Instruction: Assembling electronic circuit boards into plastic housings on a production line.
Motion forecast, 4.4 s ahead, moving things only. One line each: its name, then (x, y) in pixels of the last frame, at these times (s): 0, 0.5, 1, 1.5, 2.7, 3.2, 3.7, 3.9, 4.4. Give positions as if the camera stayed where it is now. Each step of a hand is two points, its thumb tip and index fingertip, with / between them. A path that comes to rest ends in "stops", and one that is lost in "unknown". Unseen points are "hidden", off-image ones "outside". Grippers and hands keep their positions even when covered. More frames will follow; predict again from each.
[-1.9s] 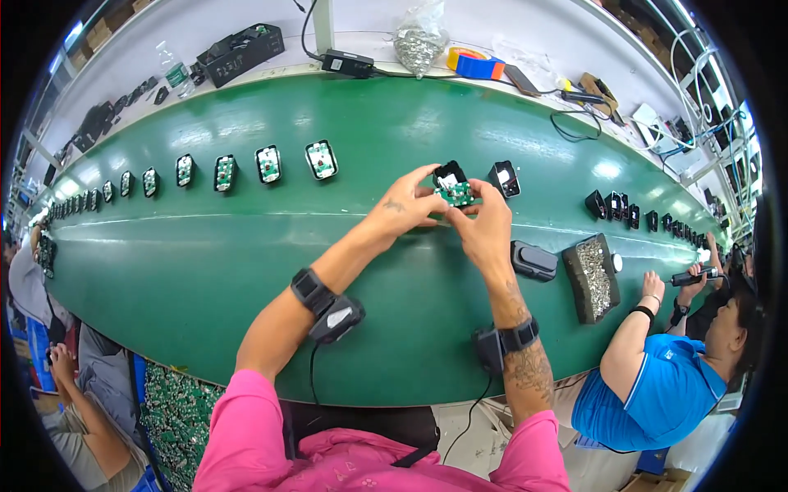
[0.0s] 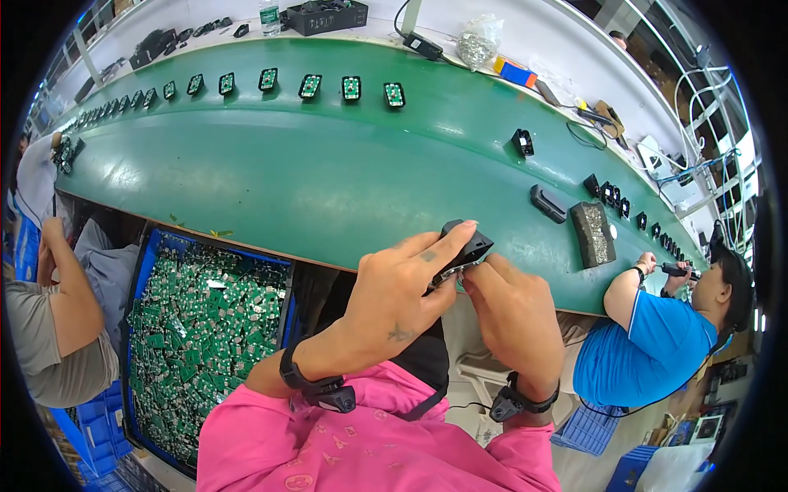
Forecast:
black plastic housing: (465, 244) (462, 232) (469, 239) (458, 238) (459, 280) (457, 269) (455, 272) (458, 270) (457, 264)
green circuit board: (453, 271) (458, 256) (462, 265) (456, 264) (456, 291) (460, 289) (455, 275) (457, 272) (457, 264)
left hand: (445, 279)/(470, 225) (445, 266)/(461, 205) (445, 272)/(467, 213) (441, 275)/(465, 227) (446, 294)/(459, 256) (439, 293)/(444, 244) (443, 290)/(450, 249) (441, 282)/(449, 247) (441, 272)/(449, 241)
right hand: (471, 290)/(472, 282) (467, 273)/(469, 272) (471, 278)/(474, 279) (460, 277)/(463, 273) (468, 289)/(468, 302) (470, 283)/(476, 292) (464, 275)/(473, 289) (464, 273)/(471, 285) (461, 265)/(465, 238)

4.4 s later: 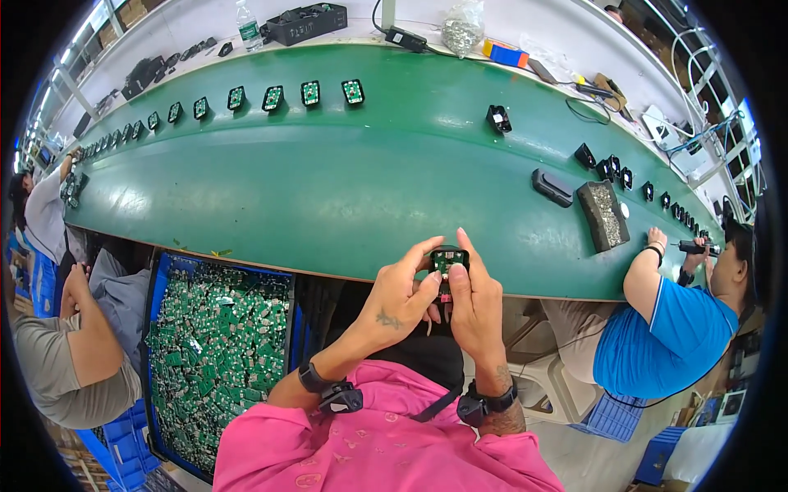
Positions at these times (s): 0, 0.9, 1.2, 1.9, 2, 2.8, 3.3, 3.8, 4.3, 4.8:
black plastic housing: (448, 267) (396, 91) (372, 89) stops
green circuit board: (448, 267) (398, 89) (372, 88) stops
black plastic housing: (499, 119) (499, 119) (499, 119) (499, 119) (499, 119) (499, 119) (470, 126) (476, 145) (465, 153) (458, 214)
green circuit board: hidden hidden hidden (246, 273) (281, 259) (503, 116) (487, 117) (492, 138) (474, 174) (449, 219)
left hand: (433, 276)/(440, 242) (398, 97)/(392, 88) (276, 200)/(276, 199) (236, 283)/(244, 291) (268, 274)/(283, 288) (475, 147)/(453, 98) (476, 141)/(465, 106) (481, 170)/(473, 121) (469, 187)/(458, 128) (458, 235)/(459, 190)
right hand: (453, 267)/(457, 237) (480, 170)/(484, 166) (479, 179)/(481, 174) (370, 264)/(365, 259) (343, 281)/(334, 271) (516, 114)/(513, 132) (500, 111)/(501, 130) (511, 130)/(510, 153) unknown

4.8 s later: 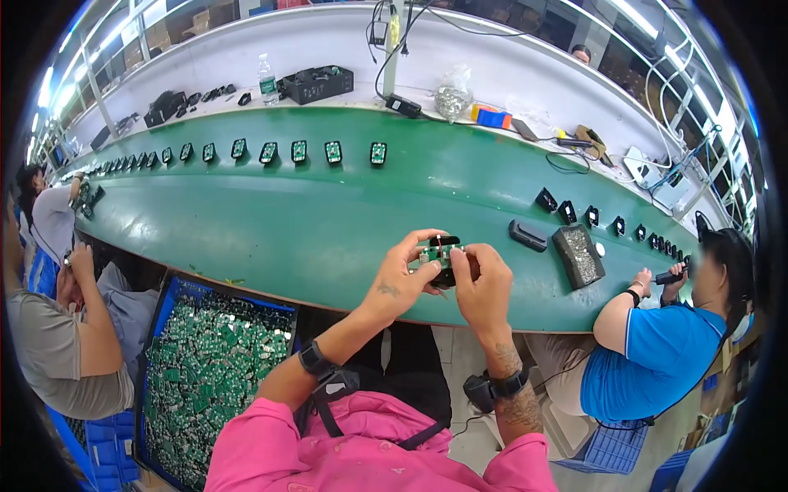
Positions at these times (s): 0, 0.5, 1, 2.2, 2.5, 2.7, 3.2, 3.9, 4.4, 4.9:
black plastic housing: (443, 256) (426, 281) (417, 285) (412, 284) (404, 287) (410, 289) (414, 309) (420, 302) (418, 302) (416, 308)
green circuit board: (435, 257) (418, 289) (417, 292) (414, 305) (413, 298) (414, 299) (407, 321) (414, 325) (420, 309) (416, 309)
left hand: (441, 269)/(443, 234) (426, 301)/(424, 267) (418, 313)/(416, 276) (409, 322)/(421, 279) (406, 324)/(419, 283) (409, 320)/(410, 281) (413, 344)/(413, 296) (413, 325)/(422, 295) (410, 330)/(413, 298) (410, 321)/(417, 299)
right hand: (459, 252)/(464, 257) (434, 290)/(436, 282) (431, 307)/(428, 306) (428, 324)/(431, 319) (422, 321)/(424, 318) (433, 313)/(435, 315) (422, 326)/(422, 327) (426, 326)/(436, 337) (429, 314)/(436, 328) (424, 315)/(429, 306)

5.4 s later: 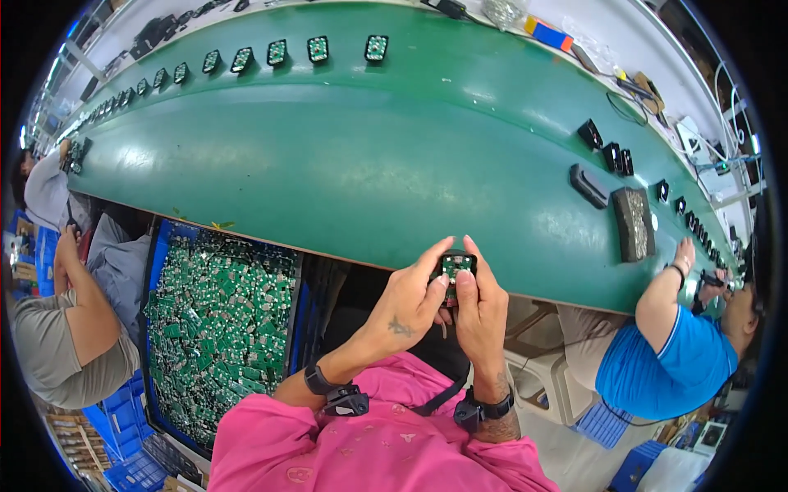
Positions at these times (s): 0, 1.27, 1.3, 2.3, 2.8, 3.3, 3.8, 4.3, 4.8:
black plastic housing: (457, 272) (411, 55) stops
green circuit board: (457, 272) (412, 55) stops
small bunch of green circuit boards: hidden hidden hidden (286, 411) (266, 419) (227, 359) (531, 190) (509, 192) (509, 192)
left hand: (443, 278)/(452, 244) (245, 425)/(231, 418) (254, 422)/(233, 411) (293, 422)/(274, 396) (269, 429)/(253, 415) (239, 369)/(236, 356) (541, 181)/(518, 182) (335, 230)/(316, 211) (182, 413)/(169, 420)
right hand: (462, 271)/(465, 242) (257, 371)/(257, 355) (261, 377)/(253, 359) (281, 422)/(264, 407) (271, 437)/(245, 409) (252, 378)/(238, 328) (544, 191)/(550, 188) (465, 191)/(463, 180) (201, 389)/(186, 359)

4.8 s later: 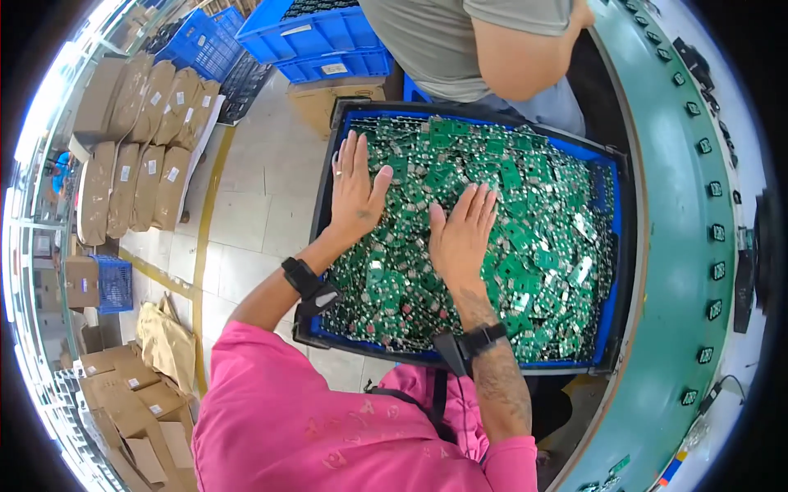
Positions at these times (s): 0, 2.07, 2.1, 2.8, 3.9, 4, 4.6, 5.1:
large bunch of green circuit boards: hidden (459, 171) (457, 169) (454, 160) (671, 380) (656, 433) (620, 469) (606, 465)
left hand: (389, 174)/(361, 140) (449, 207)/(473, 151) (443, 197)/(462, 140) (465, 173)/(457, 138) (649, 434)/(680, 413) (629, 471)/(656, 456) (586, 481)/(619, 477) (570, 472)/(632, 451)
right hand: (435, 211)/(473, 189) (473, 170)/(469, 163) (474, 166)/(471, 161) (479, 169)/(466, 153) (647, 428)/(670, 396) (626, 468)/(654, 450) outside (570, 474)/(591, 489)

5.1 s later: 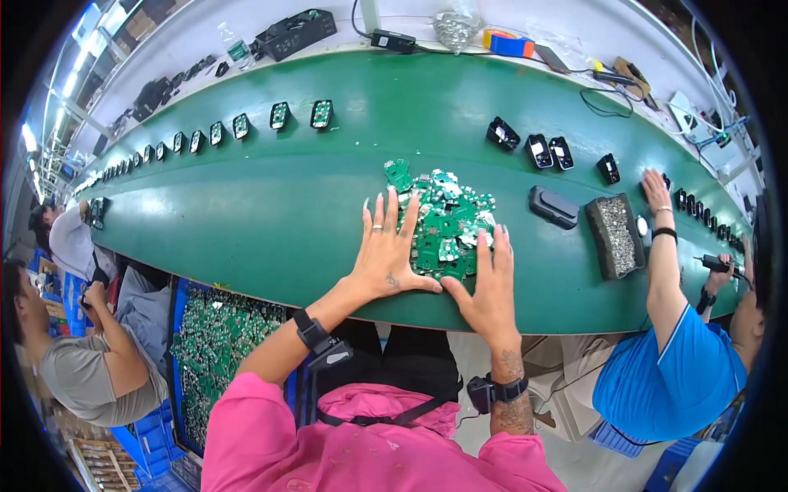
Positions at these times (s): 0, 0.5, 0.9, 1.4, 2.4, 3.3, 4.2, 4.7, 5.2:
black plastic housing: (502, 134) (502, 134) (502, 134) (502, 134) (370, 303) (368, 273) (377, 286) (376, 291) (368, 278)
green circuit board: hidden hidden hidden hidden hidden (386, 297) (371, 302) (371, 309) (365, 304)
left hand: (440, 287)/(410, 193) (278, 484)/(284, 487) (335, 473)/(336, 474) (444, 195)/(438, 198) (354, 292)/(376, 282) (365, 284)/(371, 251) (370, 314)/(377, 261) (365, 317)/(372, 264) (357, 316)/(360, 247)
right hand: (451, 280)/(487, 231) (499, 245)/(518, 220) (507, 252)/(521, 227) (509, 149)/(519, 134) (385, 325)/(390, 322) (414, 295)/(402, 298) (385, 313)/(382, 299) (383, 305)/(380, 310) (374, 322)/(380, 323)

